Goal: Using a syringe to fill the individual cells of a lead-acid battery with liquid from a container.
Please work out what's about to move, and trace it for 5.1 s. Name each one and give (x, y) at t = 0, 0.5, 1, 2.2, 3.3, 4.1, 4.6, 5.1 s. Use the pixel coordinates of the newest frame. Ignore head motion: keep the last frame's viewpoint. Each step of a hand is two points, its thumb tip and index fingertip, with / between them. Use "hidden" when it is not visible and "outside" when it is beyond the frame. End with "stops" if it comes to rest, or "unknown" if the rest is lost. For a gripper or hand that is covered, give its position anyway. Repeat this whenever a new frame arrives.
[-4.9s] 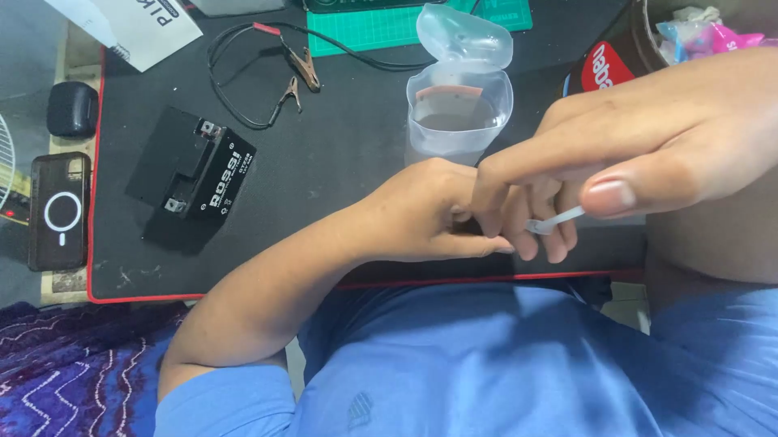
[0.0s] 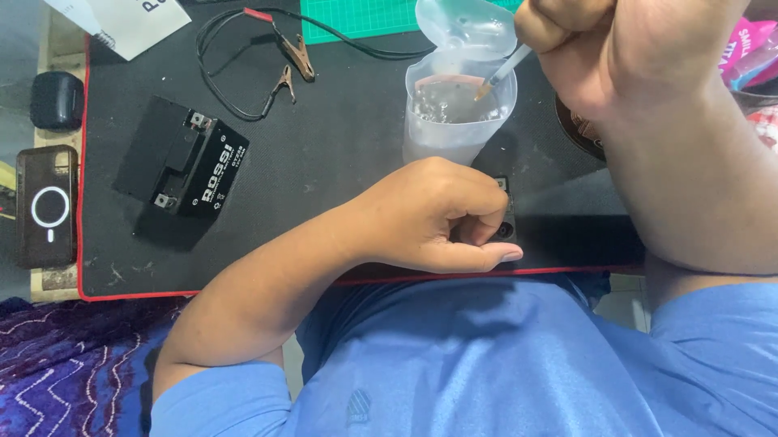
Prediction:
small clear plastic syringe: hidden hidden hidden (521, 222) (514, 233) (541, 231) stops
left hand: (515, 257)/(464, 240) (513, 255)/(463, 238) (498, 234)/(453, 237) (504, 235)/(509, 228) (504, 246)/(511, 234) (503, 242)/(500, 238) (502, 242)/(500, 235) (500, 245)/(491, 230)

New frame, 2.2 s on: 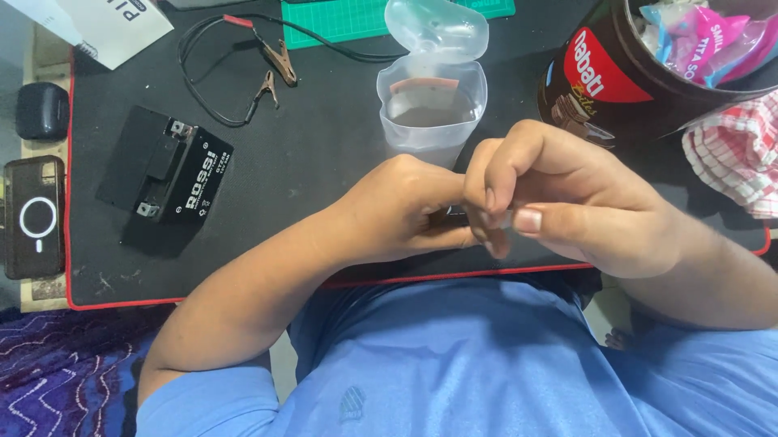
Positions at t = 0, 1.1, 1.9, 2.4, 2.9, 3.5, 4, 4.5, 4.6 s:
small clear plastic syringe: (503, 220) (498, 231) (525, 228) (528, 227) (527, 225) stops
left hand: (490, 233)/(494, 226) (490, 244)/(497, 232) (490, 239)/(487, 236) (489, 240)/(487, 233) (487, 243)/(478, 228) (484, 241)/(470, 206) (485, 239)/(466, 209) (486, 240)/(452, 210) (486, 240)/(454, 210)
right hand: (522, 215)/(507, 213) (514, 250)/(504, 241) (594, 215)/(636, 222) (610, 227)/(633, 190) (536, 284)/(493, 191) (520, 241)/(472, 220) (524, 238)/(476, 212) (539, 247)/(645, 109) (522, 256)/(734, 153)

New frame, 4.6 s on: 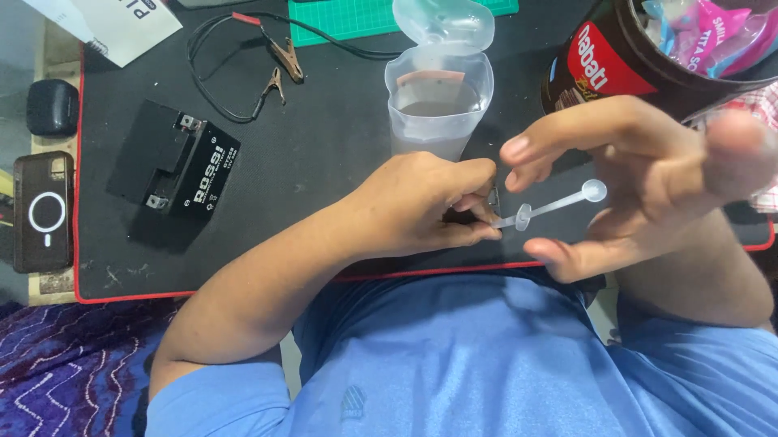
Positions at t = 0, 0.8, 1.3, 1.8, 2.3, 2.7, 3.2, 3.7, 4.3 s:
small clear plastic syringe: (530, 214) (531, 214) (529, 216) (529, 213) (531, 211) (529, 212) (529, 214) (557, 197) outside
left hand: (492, 233)/(460, 202) (492, 233)/(459, 205) (490, 232)/(460, 206) (490, 232)/(460, 204) (489, 238)/(460, 208) (486, 238)/(461, 208) (487, 245)/(456, 212) (472, 234)/(438, 222) (364, 95)/(350, 125)
right hand: (528, 246)/(738, 128) (542, 258)/(597, 179) (506, 250)/(579, 160) (498, 231)/(575, 153) (506, 231)/(571, 155) (503, 229)/(564, 156) (506, 227)/(563, 159) (531, 190)/(607, 168) outside

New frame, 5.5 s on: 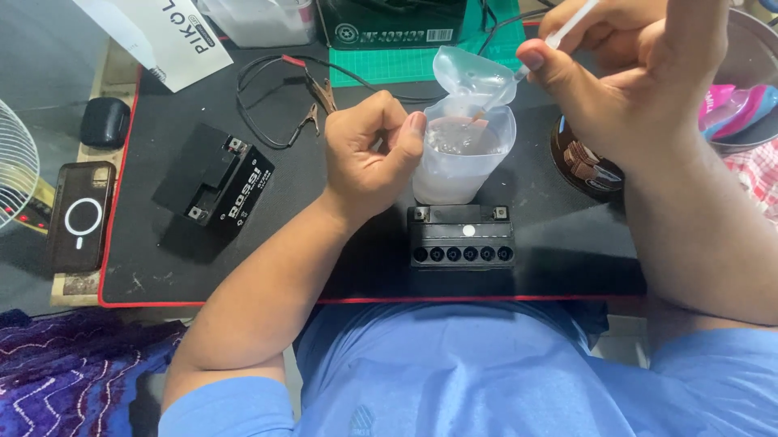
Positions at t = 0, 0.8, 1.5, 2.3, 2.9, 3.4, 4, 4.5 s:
small clear plastic syringe: (541, 53) (530, 56) (526, 62) (568, 231) (521, 228) (515, 235) stops
left hand: (418, 118)/(391, 150) (419, 121)/(394, 151) (421, 121)/(393, 151) (421, 181)/(406, 211) (488, 226)/(456, 232) (481, 238)/(491, 226) (505, 252)/(507, 219) (505, 256)/(506, 212)
right hand: (526, 48)/outside (509, 50)/(545, 45) (506, 60)/(523, 29) (551, 233)/(574, 197) (512, 237)/(523, 211) (511, 256)/(521, 227) (526, 250)/(513, 218) (531, 240)/(537, 219)

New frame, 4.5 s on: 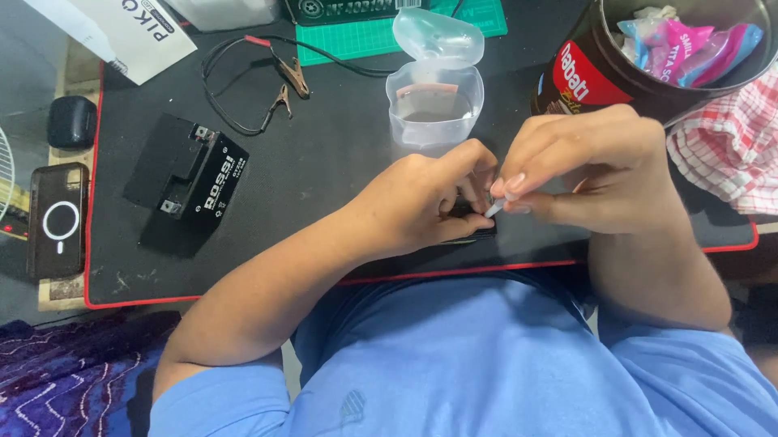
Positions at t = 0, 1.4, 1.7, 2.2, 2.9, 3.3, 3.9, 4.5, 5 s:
small clear plastic syringe: (496, 206) (515, 194) (519, 192) (517, 195) (516, 195) (519, 193) stops
left hand: (486, 229)/(482, 183) (481, 226)/(463, 194) stops
right hand: (507, 210)/(511, 188) (554, 173)/(542, 147) (606, 186)/(565, 168) (607, 186)/(575, 180) (605, 182)/(566, 177) (607, 188)/(573, 178) (610, 183)/(575, 180) (608, 183)/(578, 180) (581, 192)/(495, 137)

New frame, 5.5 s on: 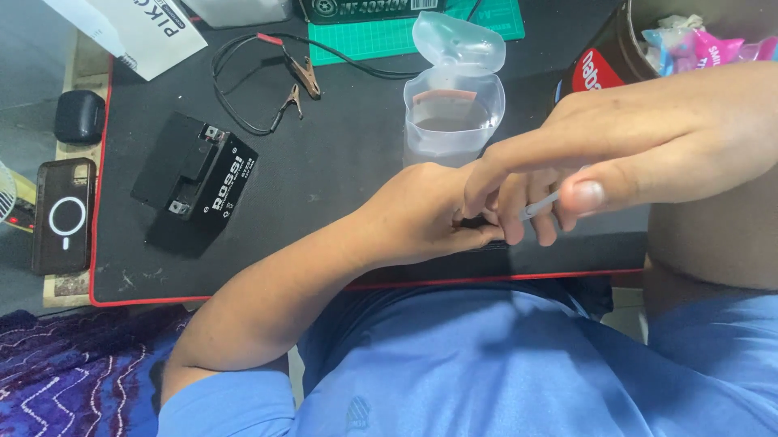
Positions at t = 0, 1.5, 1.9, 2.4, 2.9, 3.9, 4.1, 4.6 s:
small clear plastic syringe: (535, 208) (539, 108) (536, 109) (531, 117) (512, 109) (542, 102) (577, 114) (541, 223)
left hand: (498, 233)/(514, 208) (487, 265)/(479, 235) (489, 260)/(482, 233) (490, 254)/(477, 234) (492, 253)/(477, 234) (487, 251)/(464, 237) (460, 231)/(456, 229) (464, 209)/(465, 213)
right hand: (561, 200)/(468, 220) (656, 173)/(522, 62) (607, 169)/(529, 64) (574, 174)/(521, 77) (557, 171)/(517, 83) (609, 149)/(555, 69) (689, 114)/(656, 93) (572, 244)/(563, 230)

